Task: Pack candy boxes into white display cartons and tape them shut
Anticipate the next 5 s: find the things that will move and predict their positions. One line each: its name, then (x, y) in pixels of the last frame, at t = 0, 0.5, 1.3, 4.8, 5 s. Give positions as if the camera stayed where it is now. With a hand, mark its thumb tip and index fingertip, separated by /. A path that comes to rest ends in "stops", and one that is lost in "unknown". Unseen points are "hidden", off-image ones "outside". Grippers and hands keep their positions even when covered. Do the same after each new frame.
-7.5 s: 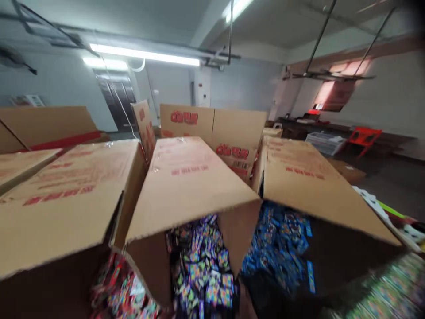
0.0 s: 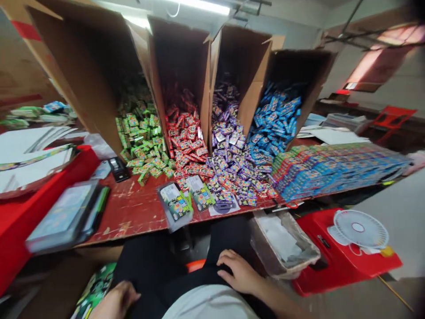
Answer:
green printed plastic pouch: (201, 192) (201, 192) (196, 186) (174, 190) (173, 200)
left hand: (138, 292)/(132, 304) (179, 222)/(178, 207) (193, 186)/(191, 190) (169, 189)/(163, 189) unknown
right hand: (222, 276)/(217, 271) (177, 185)/(172, 186) (198, 182)/(201, 176) (200, 199)/(200, 200) (189, 204)/(191, 203)

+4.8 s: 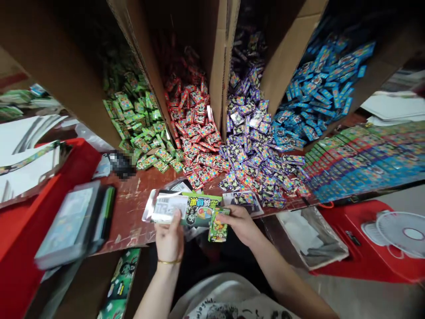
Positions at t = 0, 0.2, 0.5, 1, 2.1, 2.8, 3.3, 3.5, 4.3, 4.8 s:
green printed plastic pouch: (185, 209) (186, 226) (181, 241) (197, 235) (197, 241) (189, 240) (183, 239) (180, 239) (205, 233) (208, 245)
green candy packet: (218, 225) (213, 233) (226, 198) (226, 198) (226, 203) (194, 199) hidden hidden hidden hidden
red candy packet: hidden hidden hidden hidden hidden hidden (189, 182) (189, 181) (205, 198) hidden
right hand: (219, 219)/(218, 214) (206, 228)/(208, 221) (230, 198)/(229, 197) (232, 199)/(237, 190) (222, 199)/(217, 200) (199, 204)/(201, 211) (189, 190)/(193, 177) (191, 184)/(192, 174) (210, 201)/(210, 198) (216, 212)/(216, 203)

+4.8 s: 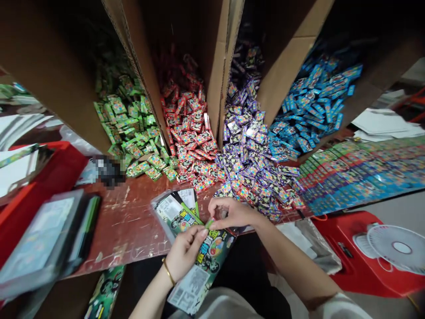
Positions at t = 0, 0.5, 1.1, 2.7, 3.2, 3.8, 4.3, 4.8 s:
green printed plastic pouch: (202, 268) (201, 249) (204, 252) hidden hidden (202, 238) (196, 291) (192, 292)
purple candy packet: hidden (240, 165) (221, 196) hidden hidden hidden hidden hidden
blue candy packet: hidden hidden hidden hidden (272, 135) (235, 178) (197, 206) (195, 222)
left hand: (206, 231)/(210, 235) (197, 213)/(203, 214) (201, 218)/(205, 222) unknown
right hand: (212, 230)/(212, 218) (229, 172)/(230, 172) (228, 193)/(220, 191) (265, 150)/(264, 152) (268, 134)/(269, 137) (242, 187)/(239, 177) (206, 212)/(207, 207) (199, 221)/(195, 213)

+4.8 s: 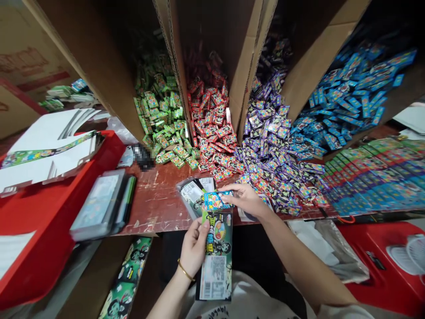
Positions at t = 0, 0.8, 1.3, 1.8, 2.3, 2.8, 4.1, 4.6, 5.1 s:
green printed plastic pouch: (216, 254) (216, 256) (217, 256) (218, 260) (214, 267) (218, 251) (202, 205) stops
blue candy packet: (218, 200) (212, 206) (210, 198) (212, 211) hidden hidden hidden hidden hidden
left hand: (211, 223)/(213, 222) (209, 224)/(209, 221) (210, 224)/(211, 221) (212, 227)/(213, 229) (204, 225)/(203, 225) (212, 215)/(206, 214) (229, 189)/(226, 188) (241, 194)/(238, 194) (241, 195)/(239, 197)
right hand: (222, 199)/(218, 193) (214, 203)/(212, 198) (217, 200)/(214, 190) (225, 212)/(222, 210) (215, 225)/(216, 218) (223, 216)/(220, 212) (251, 190)/(247, 175) (256, 187)/(247, 177) (254, 184)/(252, 187)

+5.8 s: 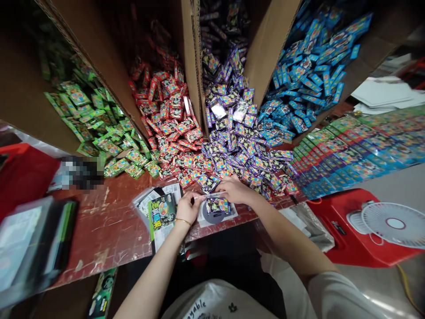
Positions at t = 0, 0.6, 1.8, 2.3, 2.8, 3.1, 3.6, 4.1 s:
green printed plastic pouch: (163, 222) (163, 222) (163, 222) (163, 222) (163, 222) (163, 222) (165, 234) (167, 236)
clear bag with gray disc: (216, 209) (216, 211) (217, 214) (217, 216) stops
left hand: (204, 197)/(201, 199) (205, 201)/(195, 193) (208, 204)/(202, 196) (210, 204)/(203, 197) (211, 205)/(203, 197) (208, 211)/(198, 194) (159, 268)/(156, 262) (154, 282)/(158, 271)
right hand: (221, 195)/(216, 196) (218, 193)/(218, 198) (215, 198)/(218, 201) (216, 197)/(214, 200) (211, 198)/(199, 190) (219, 198)/(219, 180) (161, 203)/(154, 178) (163, 203)/(170, 176)

